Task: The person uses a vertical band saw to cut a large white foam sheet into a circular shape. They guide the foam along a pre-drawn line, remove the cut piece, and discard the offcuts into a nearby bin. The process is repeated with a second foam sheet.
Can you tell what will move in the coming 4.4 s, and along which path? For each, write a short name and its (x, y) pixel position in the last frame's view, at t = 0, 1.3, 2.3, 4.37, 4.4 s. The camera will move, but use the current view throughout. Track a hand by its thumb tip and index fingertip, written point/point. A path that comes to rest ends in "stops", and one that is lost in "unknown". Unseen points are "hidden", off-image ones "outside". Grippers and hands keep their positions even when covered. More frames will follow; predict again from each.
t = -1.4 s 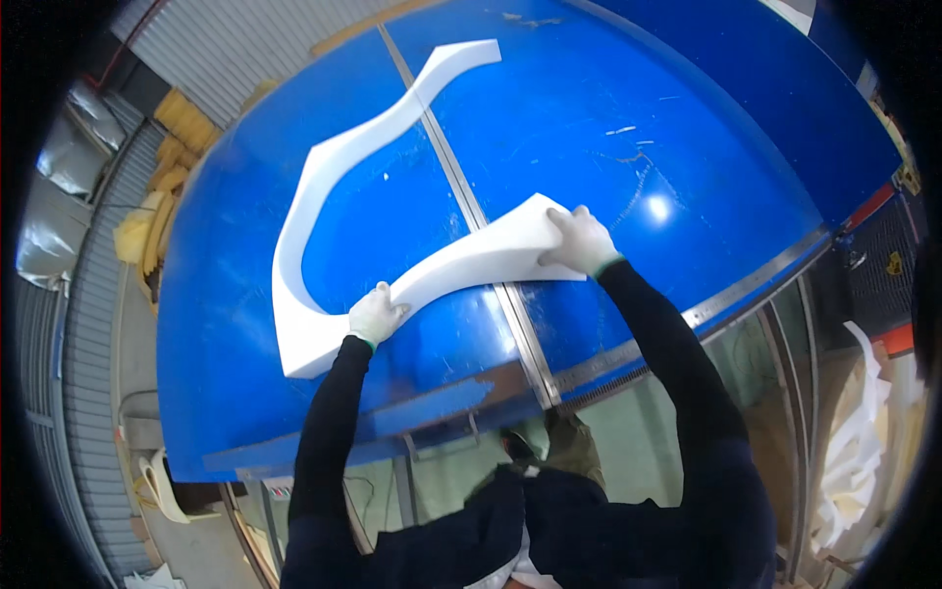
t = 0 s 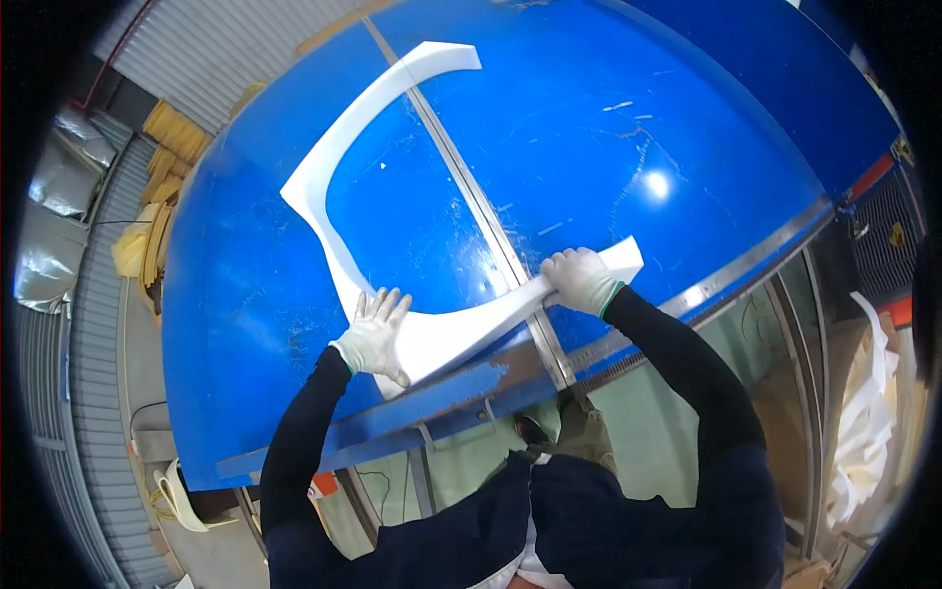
long curved white foam offcut: (341, 272) (319, 213) hidden (290, 296) (287, 294)
angular white foam corner piece: hidden (480, 267) (731, 512) hidden hidden
left hand: (407, 373)/(400, 294) (418, 275)/(409, 234) (394, 335)/(387, 315) (413, 285)/(383, 283) (410, 267)/(380, 267)
right hand: (549, 297)/(551, 262) (548, 238)/(549, 225) (715, 542)/(728, 545) (524, 184)/(535, 173) (523, 165)/(537, 156)

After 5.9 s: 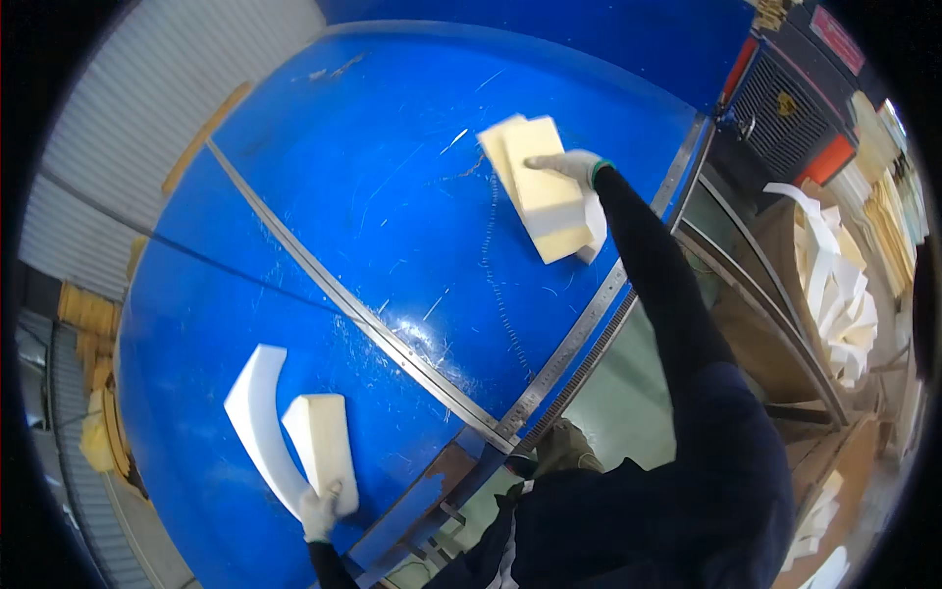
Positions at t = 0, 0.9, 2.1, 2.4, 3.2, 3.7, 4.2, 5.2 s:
long curved white foam offcut: (280, 456) hidden (347, 466) (366, 413) (360, 470) (354, 357) (290, 460) (810, 480)
small white foam corner block: hidden hidden hidden hidden (507, 220) (507, 220) (502, 200) hidden
short curved foam strip: hidden hidden hidden hidden hidden hidden (524, 237) outside
left hand: (336, 483)/(333, 486) (446, 439)/(432, 424) (438, 446)/(408, 404) (366, 449)/(332, 419) (402, 404)/(377, 371) (322, 394)/(303, 388) (316, 496)/(306, 486) (778, 519)/(797, 478)

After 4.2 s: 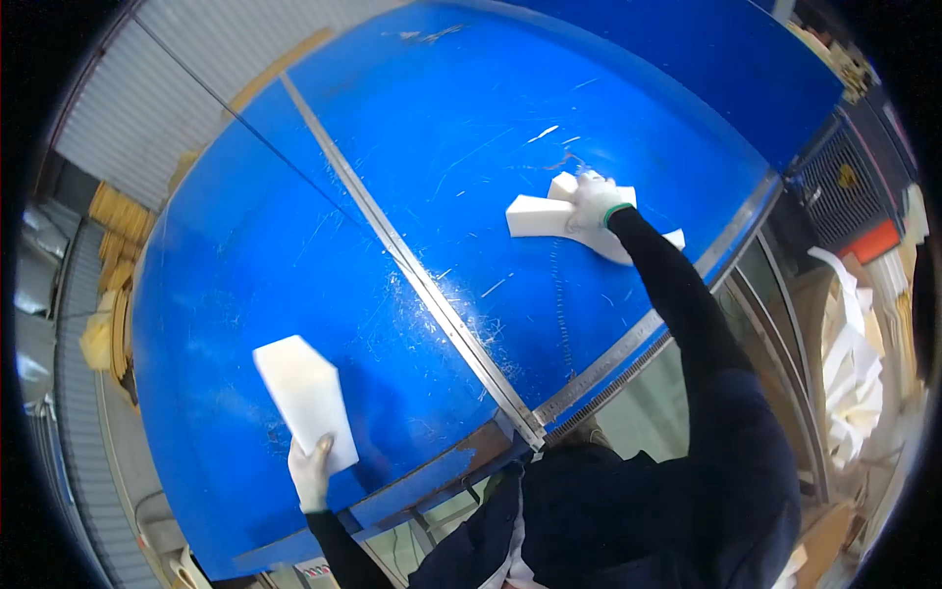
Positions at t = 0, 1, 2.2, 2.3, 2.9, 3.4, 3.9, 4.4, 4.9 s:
long curved white foam offcut: (306, 398) (799, 514) hidden hidden hidden hidden hidden hidden hidden
short curved foam strip: (581, 228) outside hidden hidden hidden hidden hidden hidden hidden
left hand: (325, 438)/(315, 427) (763, 548)/(788, 509) (755, 577)/(756, 576) (753, 581)/(754, 579) outside outside outside outside/(614, 579) outside
right hand: (560, 230)/(572, 204) outside outside outside outside outside unknown

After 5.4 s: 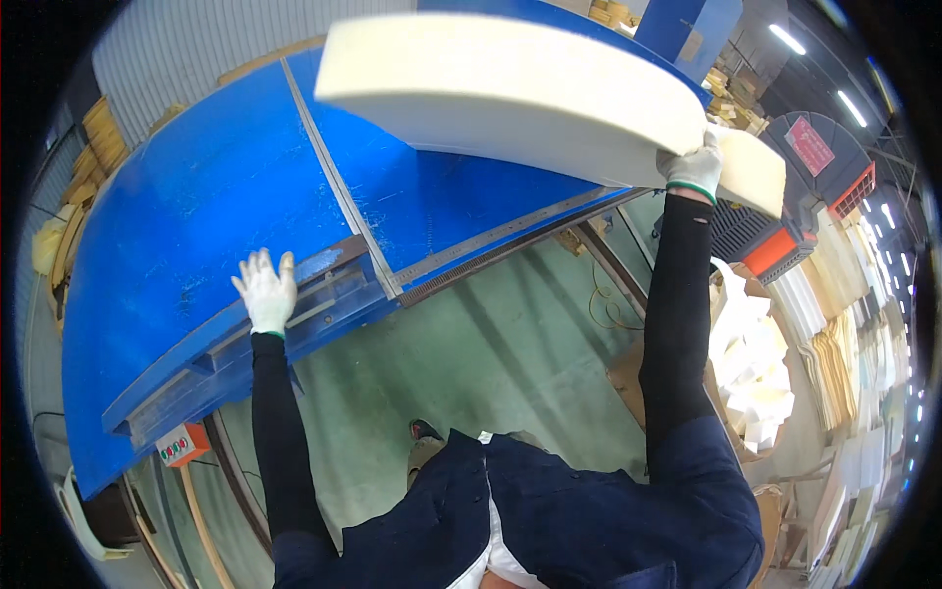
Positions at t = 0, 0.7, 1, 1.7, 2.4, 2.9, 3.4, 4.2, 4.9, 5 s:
square foam sheet with drawn circle: (530, 100) (537, 248) (527, 225) (435, 173) (424, 174) (399, 150) (395, 142) (394, 136) (395, 120) (396, 118)
left hand: (289, 262)/(264, 257) (296, 263)/(283, 271) (296, 272)/(282, 281) (298, 279)/(290, 288) (296, 258)/(285, 257) (309, 170)/(312, 184) (311, 164)/(316, 169) (316, 165)/(321, 171) (345, 145)/(350, 154) (349, 144)/(355, 152)
right hand: (708, 133)/(692, 113) (658, 332)/(636, 322) (650, 280)/(632, 276) (541, 202)/(562, 202) (512, 198)/(515, 211) (487, 175)/(490, 190) (481, 158)/(483, 175) (483, 144)/(484, 159) (500, 119)/(502, 132) (501, 115)/(503, 128)

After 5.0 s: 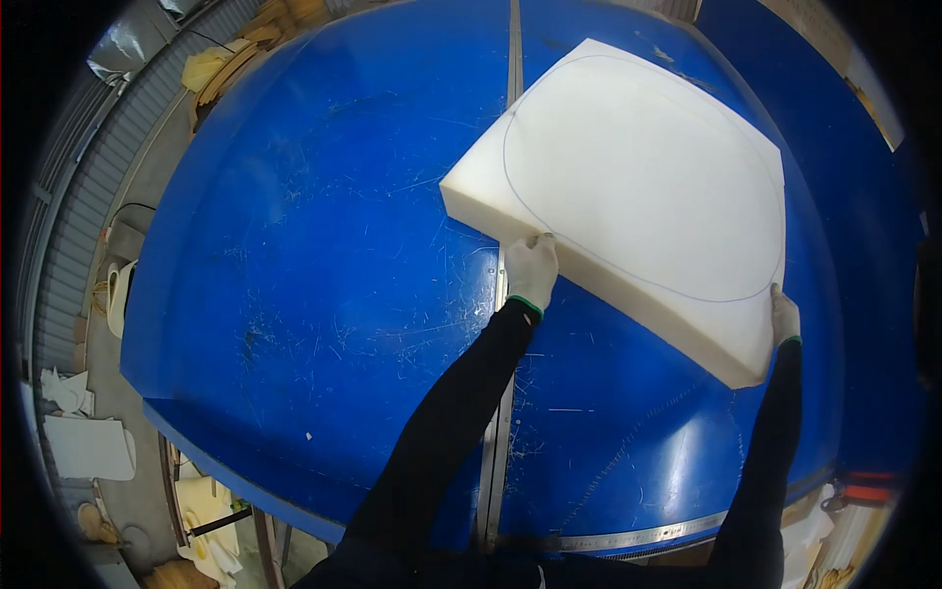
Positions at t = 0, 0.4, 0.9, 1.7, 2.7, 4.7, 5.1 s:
square foam sheet with drawn circle: (640, 188) (634, 174) (635, 175) (641, 177) (644, 191) (661, 224) (661, 225)
left hand: (548, 234)/(554, 250) (566, 231)/(569, 244) (571, 232)/(523, 233) (572, 223)/(515, 220) (550, 212)/(505, 207) (571, 229)/(555, 229) (569, 226)/(550, 227)
right hand: (775, 283)/(765, 296) (776, 257)/(776, 267) (780, 256)/(784, 271) (781, 262)/(784, 277) (775, 295)/(774, 316) (777, 306)/(768, 313) (773, 317)/(764, 325)

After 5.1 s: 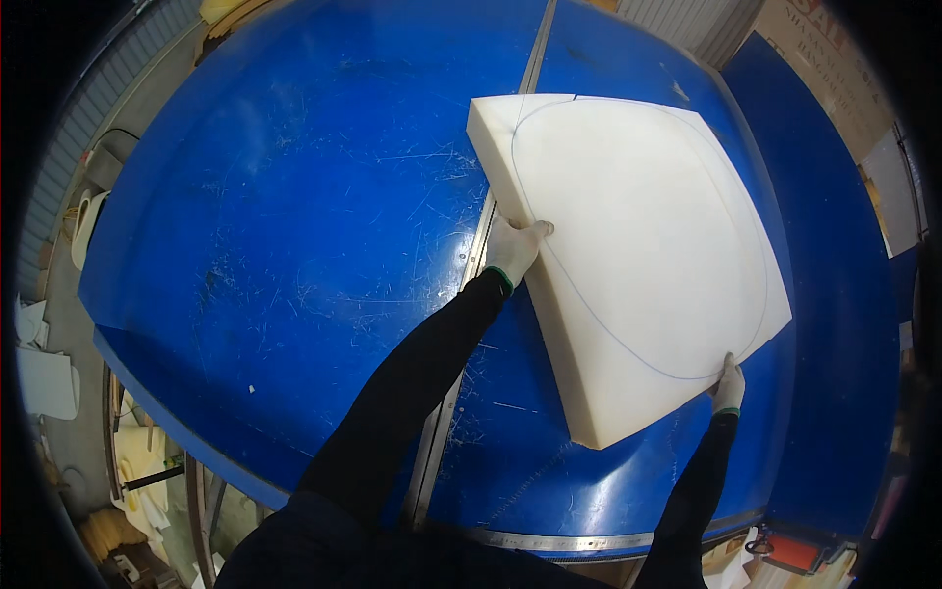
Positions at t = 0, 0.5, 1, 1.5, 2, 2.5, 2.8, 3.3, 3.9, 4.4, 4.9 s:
square foam sheet with drawn circle: (637, 243) (633, 246) (635, 255) (632, 265) (632, 276) (631, 265) (628, 259) (630, 251) (643, 254) (629, 250) (627, 246)
left hand: (547, 226)/(528, 223) (531, 216)/(517, 214) (523, 197)/(498, 202) (511, 181)/(500, 199) (486, 300)/(458, 276) (485, 280)/(465, 269) (483, 264)/(464, 259) (481, 241)/(463, 238) (522, 349)/(517, 356) (502, 317)/(498, 319) (487, 287)/(487, 297)
right hand: (731, 352)/(720, 358) (719, 365)/(708, 380) (699, 391)/(682, 404) (665, 412)/(647, 426) (709, 414)/(686, 428) (701, 405)/(685, 413) (697, 399)/(683, 406) (691, 395)/(676, 399) (767, 393)/(764, 404) (753, 399)/(742, 409) (743, 409)/(731, 419)

